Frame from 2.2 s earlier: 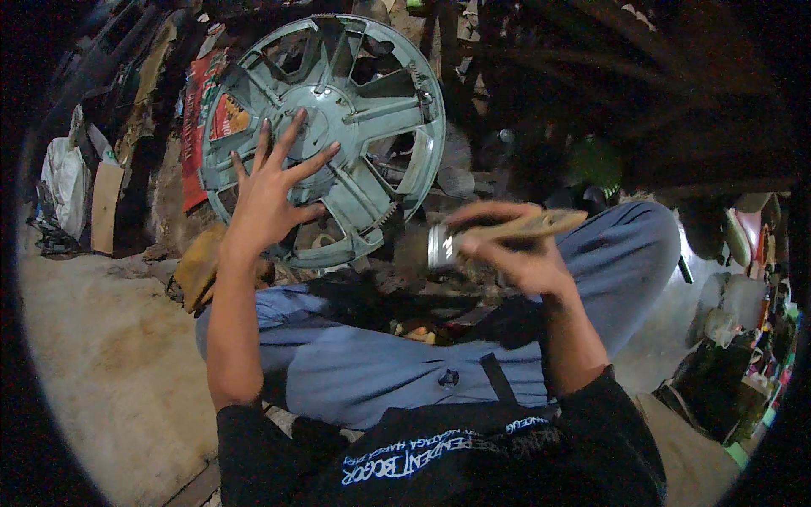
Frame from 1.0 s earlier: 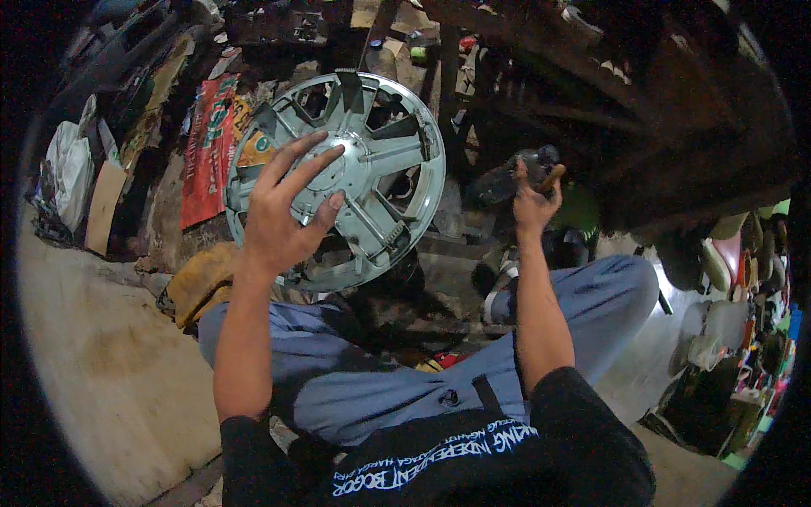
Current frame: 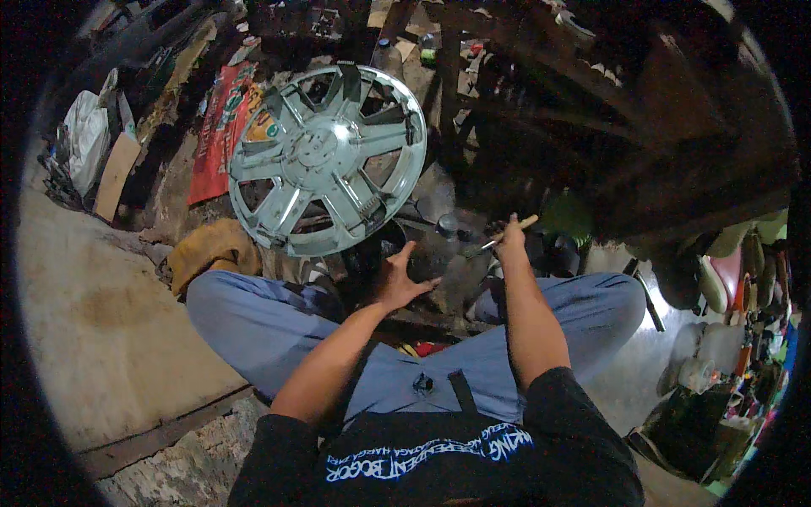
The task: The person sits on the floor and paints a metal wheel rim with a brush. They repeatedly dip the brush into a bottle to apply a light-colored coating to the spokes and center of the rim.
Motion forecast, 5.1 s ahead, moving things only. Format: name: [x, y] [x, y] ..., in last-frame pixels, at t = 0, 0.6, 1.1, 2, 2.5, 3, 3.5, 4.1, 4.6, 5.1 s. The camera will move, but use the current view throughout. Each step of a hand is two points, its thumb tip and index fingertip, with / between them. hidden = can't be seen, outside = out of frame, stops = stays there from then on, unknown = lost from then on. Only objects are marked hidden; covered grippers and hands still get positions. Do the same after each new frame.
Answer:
grey-green spoked metal wheel rim: [327, 153] [327, 153] [327, 153] [309, 165] [307, 166] [308, 162] stops
wooden-handled paintbrush: [499, 238] [446, 257] [448, 257] stops
clear plastic bottle: [438, 251] [380, 268] [437, 259] [461, 293] [463, 293] [488, 279] [496, 259] [506, 253] [509, 255] [491, 281]
left hand: [435, 283]/[413, 245] [391, 295]/[372, 259] [433, 300]/[413, 252] [318, 265]/[316, 229] [324, 264]/[325, 229] [328, 263]/[325, 230] [313, 268]/[314, 236] [296, 276]/[304, 239] [296, 270]/[302, 239] [302, 270]/[305, 237]
right hand: [510, 210]/[497, 219] [452, 231]/[470, 241] [427, 286]/[434, 238] [422, 281]/[450, 278] [430, 287]/[445, 275] [445, 254]/[483, 256] [453, 225]/[494, 232] [461, 223]/[501, 220] [457, 223]/[494, 227] [453, 257]/[477, 252]

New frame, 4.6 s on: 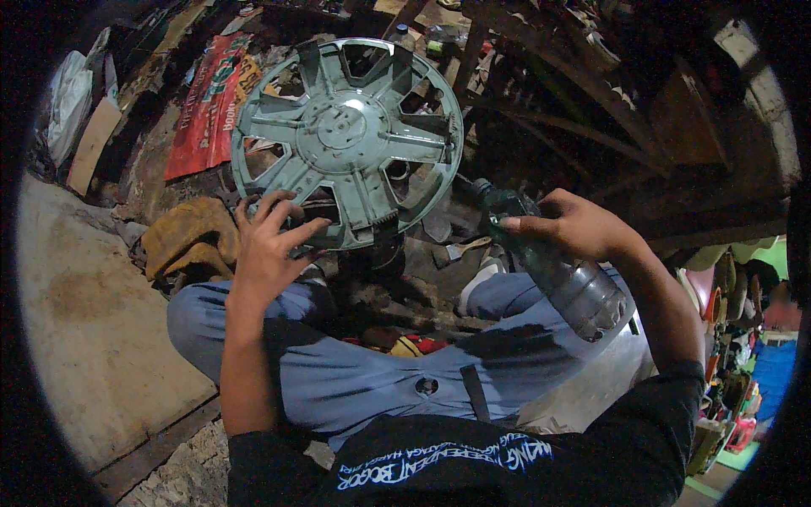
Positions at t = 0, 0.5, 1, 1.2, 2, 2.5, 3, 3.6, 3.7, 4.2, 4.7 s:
wooden-handled paintbrush: [460, 250] [460, 250] [460, 250] [460, 250] [460, 250] [460, 250] [456, 251] [456, 233] [486, 220] [525, 154] [525, 140]
clear plastic bottle: [554, 260] [540, 286] [532, 290] [521, 266] [496, 204] [495, 197] stops
left hand: [309, 255]/[322, 221] [317, 255]/[326, 219] [321, 255]/[329, 216] [331, 254]/[334, 216] [386, 235]/[379, 204] [388, 232]/[386, 199] [382, 239]/[394, 205] [386, 219]/[385, 186] [399, 213]/[394, 173] [403, 227]/[402, 169] [411, 231]/[406, 170]
right hand: [504, 223]/[526, 229] [500, 257]/[511, 252] [494, 261]/[510, 266] [497, 258]/[501, 248] [480, 196]/[500, 191] [481, 229]/[498, 219] [465, 259]/[457, 248] [468, 257]/[464, 235] [489, 251]/[486, 222] [553, 206]/[544, 179] [503, 186]/[502, 166]

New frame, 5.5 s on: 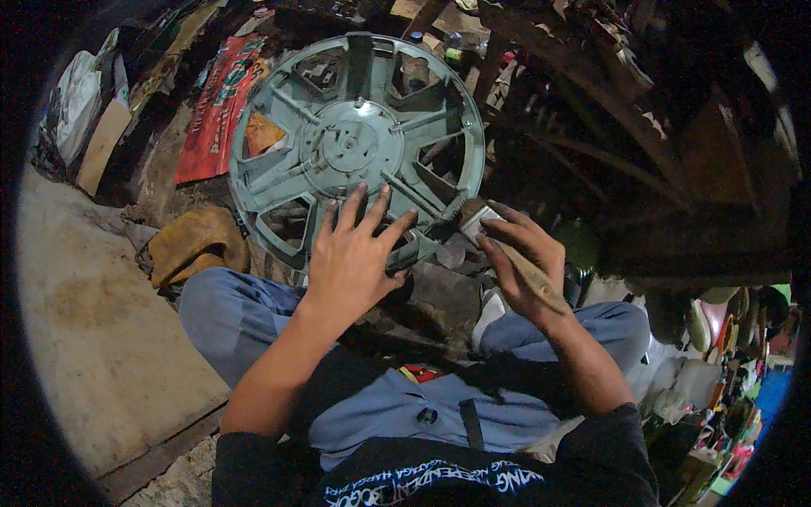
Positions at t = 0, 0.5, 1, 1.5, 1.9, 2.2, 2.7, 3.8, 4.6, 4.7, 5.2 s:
wooden-handled paintbrush: [504, 251] [509, 264] [492, 308] [508, 284] [536, 267] [558, 256] [522, 292] [519, 323] [515, 277] [563, 247] [528, 276]
right hand: [486, 256]/[480, 245] [482, 255]/[478, 238] [475, 282]/[461, 272] [479, 260]/[474, 248] [491, 244]/[491, 226] [503, 231]/[512, 215] [477, 244]/[486, 231] [465, 262]/[482, 245] [473, 220]/[494, 202] [501, 196]/[524, 176] [471, 239]/[463, 227]

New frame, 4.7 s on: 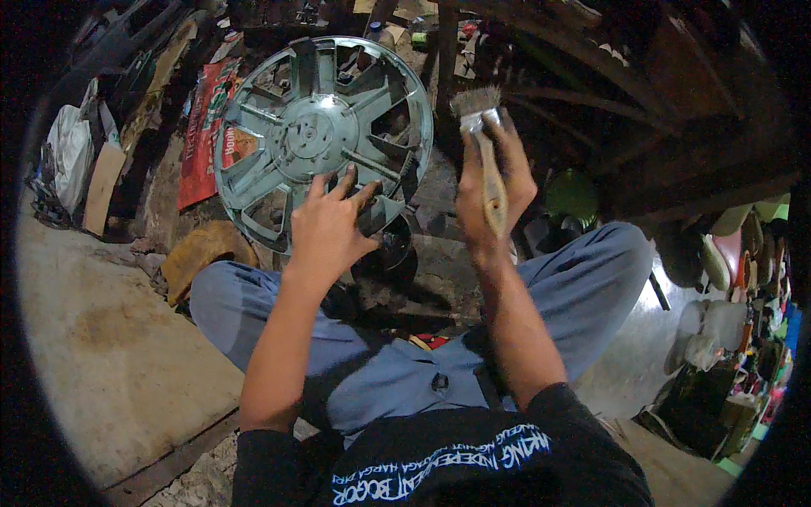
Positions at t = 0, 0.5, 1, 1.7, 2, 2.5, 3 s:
wooden-handled paintbrush: [487, 158] [464, 189] [445, 234] [457, 214] [452, 221] [464, 207] [461, 202]
left hand: [370, 238]/[373, 184] [342, 254]/[355, 200] [305, 268]/[329, 219] [312, 237]/[308, 185] [357, 223]/[371, 146] [347, 236]/[374, 154] [356, 226]/[379, 147]
right hand: [460, 148]/[477, 124] [440, 193]/[429, 183] [445, 238]/[431, 227] [438, 213]/[435, 201] [432, 223]/[427, 210] [443, 206]/[438, 198] [432, 208]/[430, 209]

